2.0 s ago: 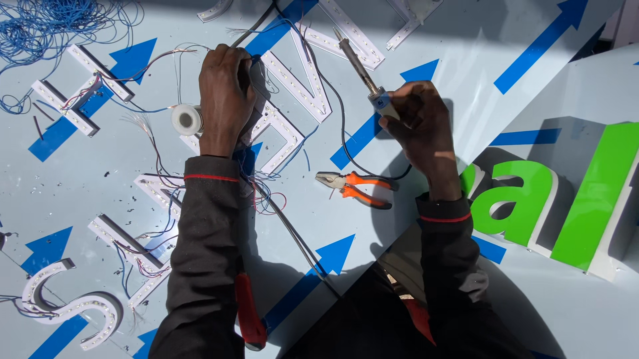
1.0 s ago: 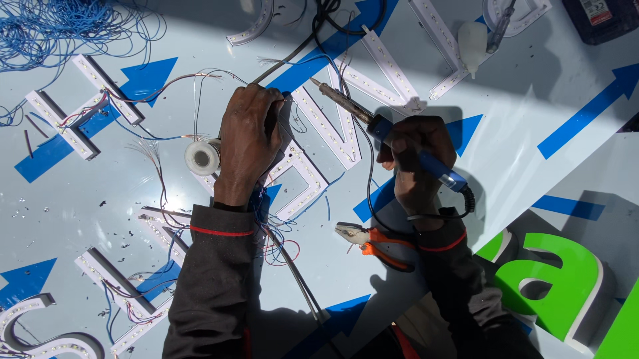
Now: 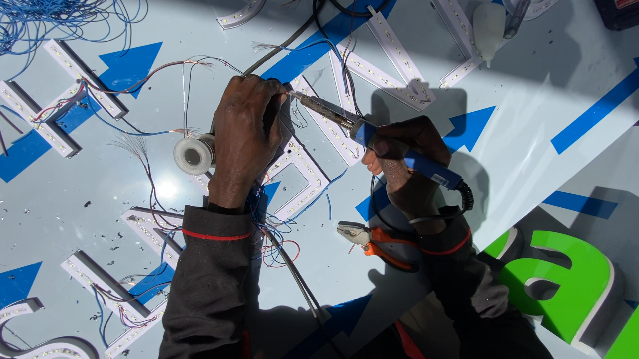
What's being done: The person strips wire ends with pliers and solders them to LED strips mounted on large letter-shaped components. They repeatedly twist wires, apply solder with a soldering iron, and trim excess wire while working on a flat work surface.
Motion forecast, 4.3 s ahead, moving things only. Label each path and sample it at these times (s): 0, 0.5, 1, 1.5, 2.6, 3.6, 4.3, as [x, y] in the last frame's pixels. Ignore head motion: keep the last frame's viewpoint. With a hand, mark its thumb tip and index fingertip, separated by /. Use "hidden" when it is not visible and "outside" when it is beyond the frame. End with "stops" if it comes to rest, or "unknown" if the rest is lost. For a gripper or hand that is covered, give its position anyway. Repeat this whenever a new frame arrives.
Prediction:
blue soldering iron: [371, 136] [371, 137] [374, 136] [397, 115] [414, 92] [424, 65] [371, 65]
short red wire: [283, 92] [284, 93] [288, 96] hidden [278, 151] [162, 165] [286, 160]
left hand: [284, 95]/[285, 93] [286, 95]/[285, 94] [285, 94]/[285, 94] [274, 112]/[278, 112] [268, 154]/[273, 150] [163, 149]/[150, 152] [286, 163]/[280, 154]
right hand: [383, 141]/[386, 130] [385, 142]/[388, 131] [393, 143]/[396, 130] [415, 128]/[421, 117] [449, 100]/[443, 90] [457, 77]/[454, 60] [394, 53]/[384, 51]

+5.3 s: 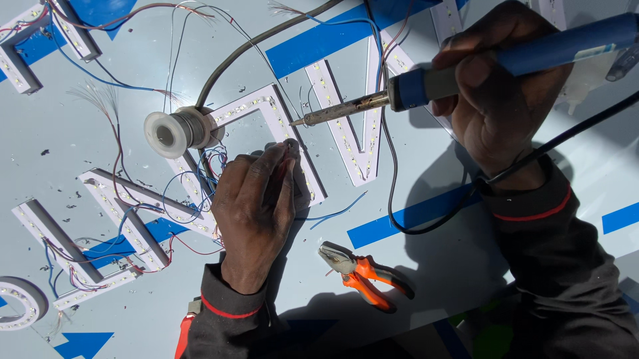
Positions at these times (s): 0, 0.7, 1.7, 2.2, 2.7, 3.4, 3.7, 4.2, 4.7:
blue soldering iron: [439, 83] [422, 110] [416, 114] [418, 110] [428, 93] [439, 62] stops
left hand: [290, 168]/[280, 149] [285, 159]/[280, 156] [288, 155]/[284, 160] [288, 157]/[285, 164] [288, 156]/[282, 166] [286, 156]/[280, 169] [286, 156]/[281, 168] [288, 153]/[281, 167] [290, 159]/[286, 153]
right hand: [462, 61]/[470, 49] [436, 106]/[429, 87] [424, 109]/[419, 96] [438, 98]/[436, 85] [466, 74]/[470, 54] [480, 39]/[488, 18] [479, 38]/[480, 25] [475, 37]/[478, 30] [473, 37]/[478, 28]

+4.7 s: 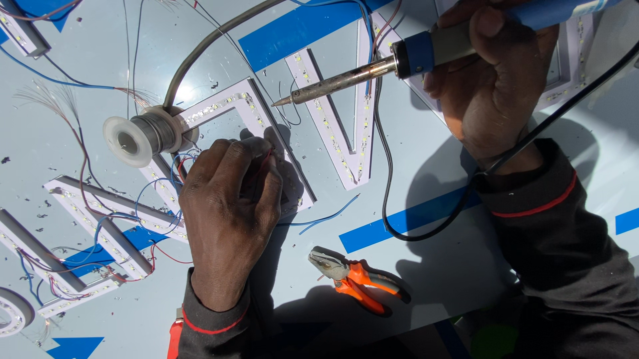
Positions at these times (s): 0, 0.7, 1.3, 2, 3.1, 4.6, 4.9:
blue soldering iron: [435, 47] [432, 47] [390, 15] [482, 271] [465, 293] [505, 279] [505, 279]
left hand: [270, 165]/[266, 158] [270, 165]/[270, 152] [253, 207]/[252, 191] [212, 185]/[218, 179] [229, 184]/[233, 168] [224, 184]/[231, 172] [225, 178]/[231, 171]
right hand: [480, 21]/[487, 9] [483, 22]/[484, 23] [563, 8]/[481, 31] [462, 272]/[491, 282] [468, 339]/[452, 295] [244, 183]/[247, 182] [239, 181]/[249, 179]

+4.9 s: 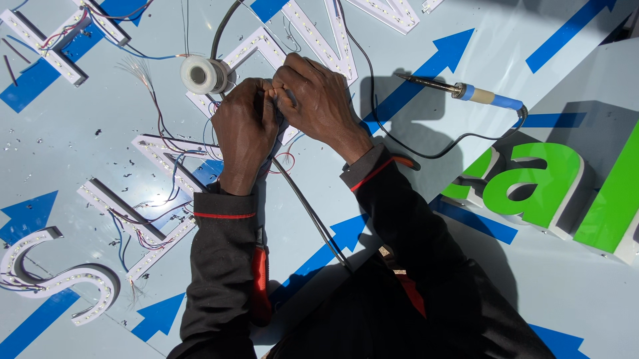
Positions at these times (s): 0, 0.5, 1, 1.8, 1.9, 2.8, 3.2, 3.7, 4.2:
blue soldering iron: [467, 93] [467, 93] [467, 93] [467, 93] [473, 94] [490, 87] [508, 80] [444, 88] [435, 106]
left hand: [268, 90]/[268, 92] [268, 100]/[265, 102] [270, 100]/[266, 97] [266, 96]/[272, 92] [269, 95]/[274, 92] [272, 98]/[276, 93] [281, 95]/[278, 90] [272, 112]/[285, 79] [266, 98]/[265, 94]
right hand: [278, 89]/[284, 86] [281, 91]/[283, 88] [282, 91]/[283, 90] [419, 90]/[413, 78] [479, 101]/[484, 81] [507, 105]/[507, 91] [512, 112]/[498, 99] [453, 124]/[463, 91] [427, 156]/[431, 131]

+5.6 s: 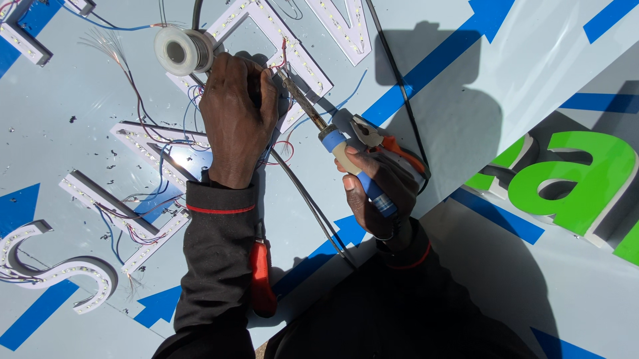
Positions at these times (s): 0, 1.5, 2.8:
blue soldering iron: [337, 145] [336, 140] [475, 95]
right hand: [349, 180]/[353, 166] [353, 175]/[357, 155] [439, 132]/[449, 116]

